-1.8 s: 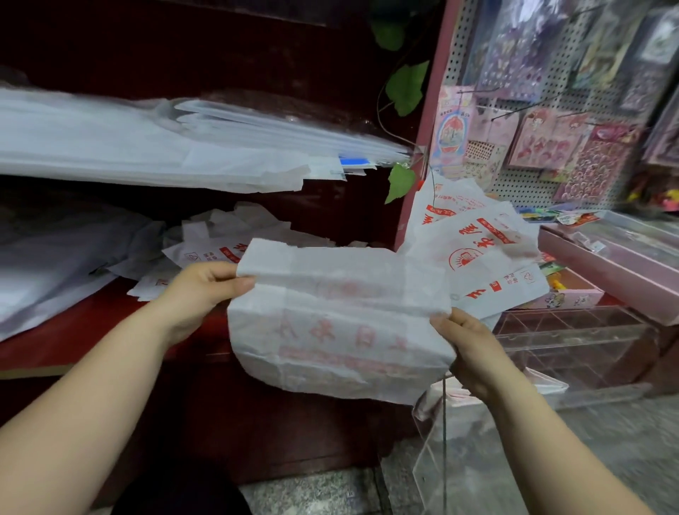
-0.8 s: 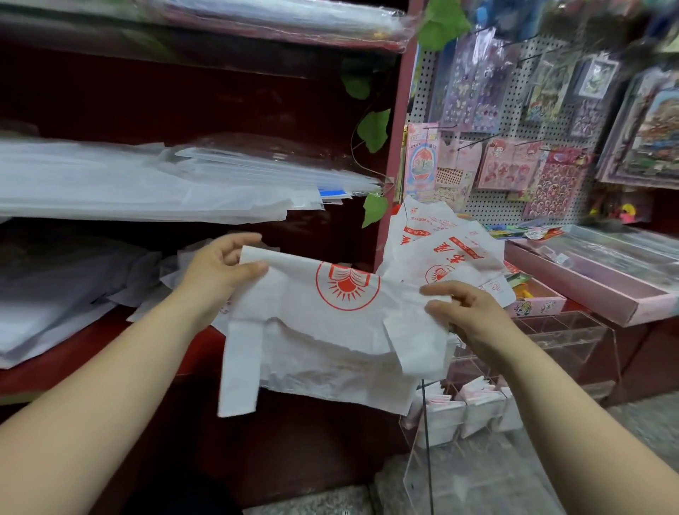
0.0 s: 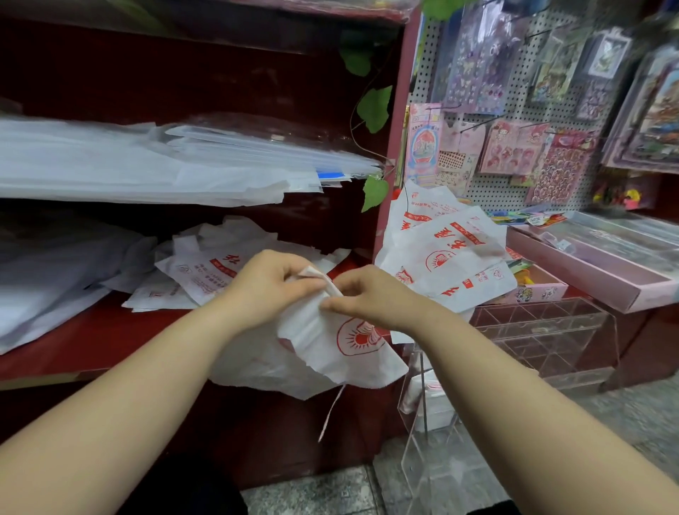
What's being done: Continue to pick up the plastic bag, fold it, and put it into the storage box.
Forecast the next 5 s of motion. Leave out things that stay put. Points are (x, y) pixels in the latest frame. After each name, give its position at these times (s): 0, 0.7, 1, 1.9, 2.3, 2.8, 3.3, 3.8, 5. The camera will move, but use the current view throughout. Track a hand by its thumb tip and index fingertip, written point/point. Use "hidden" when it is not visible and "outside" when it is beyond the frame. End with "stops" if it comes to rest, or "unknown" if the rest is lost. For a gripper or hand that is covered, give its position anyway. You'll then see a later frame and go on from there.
white plastic bag with red print: (318, 340) (302, 357) (285, 333) (282, 326) (282, 316) (281, 313) (282, 314) stops
left hand: (327, 279)/(342, 291) (242, 275)/(246, 278) (231, 282)/(228, 291) (205, 409)/(220, 336) (209, 357)/(228, 331) (209, 308)/(198, 332) (235, 313)/(206, 286) (225, 313)/(212, 288) (251, 295)/(250, 279)
right hand: (315, 303)/(328, 316) (389, 306)/(389, 325) (354, 284)/(362, 294) (346, 373)/(336, 325) (348, 329)/(339, 331) (350, 288)/(352, 296) (349, 290)/(350, 301) (344, 294)/(353, 293) (328, 317)/(326, 303)

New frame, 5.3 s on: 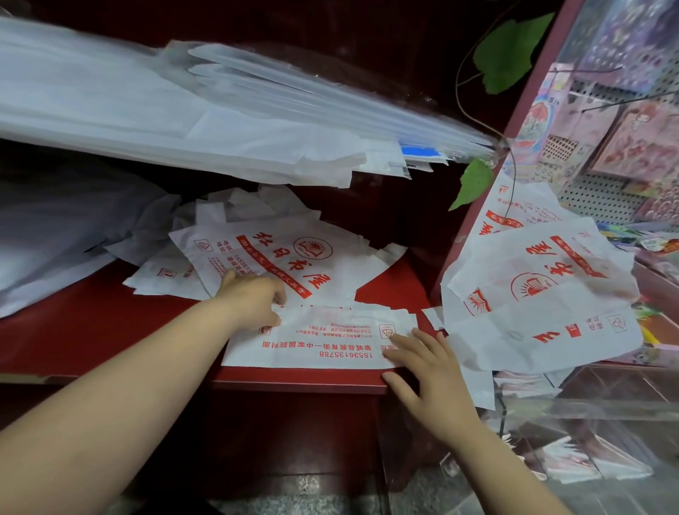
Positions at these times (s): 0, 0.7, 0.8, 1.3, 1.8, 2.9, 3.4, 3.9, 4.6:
white plastic bag with red print: (318, 337) (311, 376) (317, 385) (335, 392) (323, 342) (317, 343) (321, 349) stops
left hand: (284, 312)/(286, 292) (288, 397)/(285, 352) (277, 388)/(279, 346) (326, 392)/(325, 338) (309, 373)/(303, 389) (307, 390)/(316, 370) (301, 377)/(296, 331) (300, 348)/(273, 304) (302, 357)/(285, 310)
right hand: (380, 363)/(382, 357) (318, 396)/(316, 371) (322, 393)/(323, 390) (348, 401)/(339, 381) (353, 333)/(369, 364) (318, 354)/(336, 318) (342, 351)/(343, 366) (348, 337)/(349, 348) (341, 342)/(340, 323)

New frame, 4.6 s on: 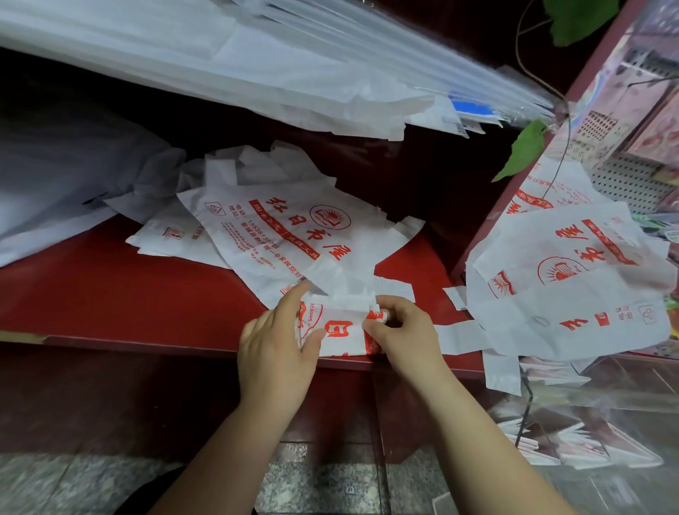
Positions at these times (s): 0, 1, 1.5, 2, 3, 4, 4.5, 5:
white plastic bag with red print: (339, 327) (410, 384) (435, 414) (506, 444) (649, 402) (634, 455) (627, 448) (627, 448)
left hand: (322, 331)/(307, 280) (405, 377)/(408, 354) (439, 382)/(443, 376) (528, 400)/(524, 398) (640, 393)/(651, 407) (639, 445)/(630, 428) (648, 458)/(665, 462) (392, 369)/(378, 346)
right hand: (362, 318)/(362, 298) (442, 347)/(452, 363) (463, 357)/(467, 370) (502, 461)/(506, 425) (655, 448)/(649, 429) (674, 482)/(676, 445) outside (610, 421)/(596, 403)

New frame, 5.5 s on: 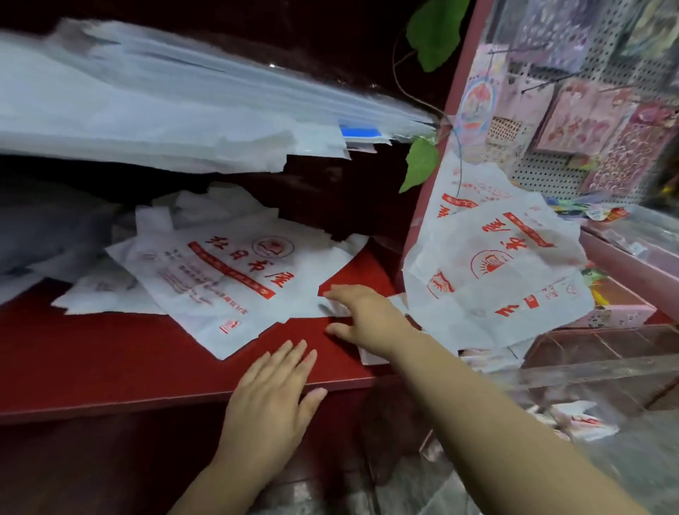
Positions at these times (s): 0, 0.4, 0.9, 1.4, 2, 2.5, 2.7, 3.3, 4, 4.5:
white plastic bag with red print: (236, 268) (229, 267) (229, 274) (300, 342) (293, 375) (291, 365) (289, 365) (315, 334) (394, 376) (400, 446)
left hand: (322, 366)/(313, 379) (215, 339)/(227, 335) (179, 332)/(174, 301) (222, 346)/(184, 303) (160, 332)/(150, 315) (231, 354)/(209, 341) (235, 345)/(226, 341) (208, 294)/(206, 302) (251, 307)/(276, 307) (262, 277)/(258, 342)
right hand: (323, 320)/(321, 281) (253, 318)/(251, 308) (282, 306)/(278, 312) (378, 404)/(363, 405) (364, 344)/(369, 321) (377, 330)/(398, 316) (377, 332)/(390, 326) (412, 290)/(416, 303) (549, 319)/(539, 321) (563, 360)/(588, 386)

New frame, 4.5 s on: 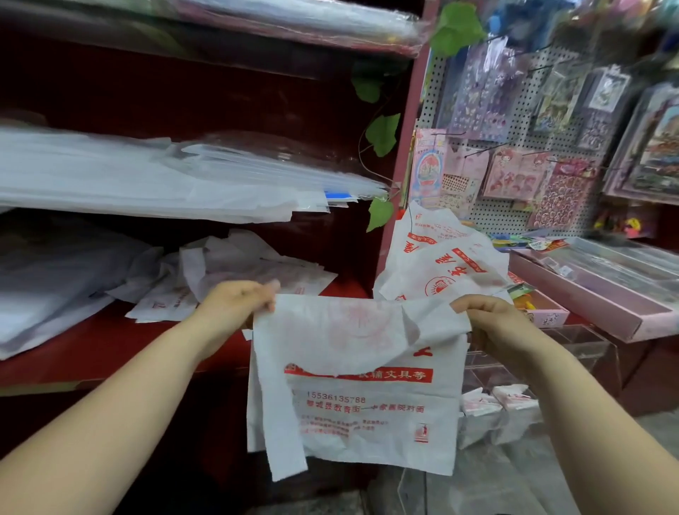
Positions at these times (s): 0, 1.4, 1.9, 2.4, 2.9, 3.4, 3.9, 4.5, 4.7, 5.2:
white plastic bag with red print: (359, 377) (347, 386) (315, 380) (300, 356) (272, 325) (272, 321) (269, 334) (272, 345) (271, 341) (276, 333)
left hand: (278, 279)/(277, 309) (336, 308)/(336, 293) (279, 274)/(280, 284) (246, 299)/(248, 309) (221, 282)/(213, 296) (263, 325)/(258, 304) (262, 387)/(251, 329) (183, 415)/(209, 355) (202, 381)/(221, 350) (210, 321)/(198, 340)
right hand: (449, 322)/(446, 324) (338, 317)/(371, 336) (393, 365)/(393, 374) (370, 309)/(363, 312) (321, 283)/(321, 269) (282, 326)/(284, 311) (294, 386)/(301, 336) (348, 397)/(325, 351) (339, 362)/(329, 349) (350, 322)/(351, 334)

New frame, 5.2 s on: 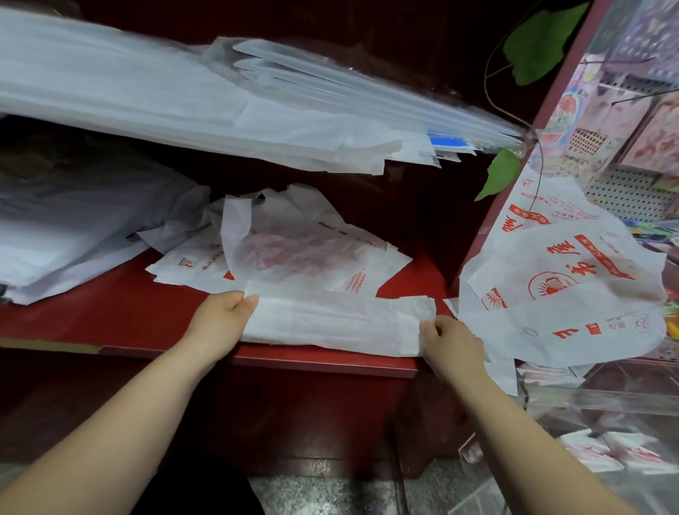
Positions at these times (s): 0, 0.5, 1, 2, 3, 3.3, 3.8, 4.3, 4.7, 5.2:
white plastic bag with red print: (337, 322) (331, 318) (337, 323) (319, 325) (355, 363) (365, 326) (346, 318) (347, 323) (351, 331) (355, 336)
left hand: (257, 294)/(242, 318) (254, 284)/(242, 269) (311, 303)/(304, 271) (284, 306)/(276, 282) (294, 420)/(346, 349) (338, 358)/(336, 342) (332, 329)/(298, 287) (370, 383)/(345, 334) (349, 368)/(347, 347) (344, 348)/(335, 327)
right hand: (430, 319)/(434, 340) (419, 306)/(426, 326) (408, 314)/(423, 308) (384, 314)/(383, 291) (372, 379)/(356, 359) (376, 337)/(377, 346) (368, 317)/(385, 324) (369, 308)/(382, 310) (366, 382)/(362, 334) (389, 348)/(378, 350)

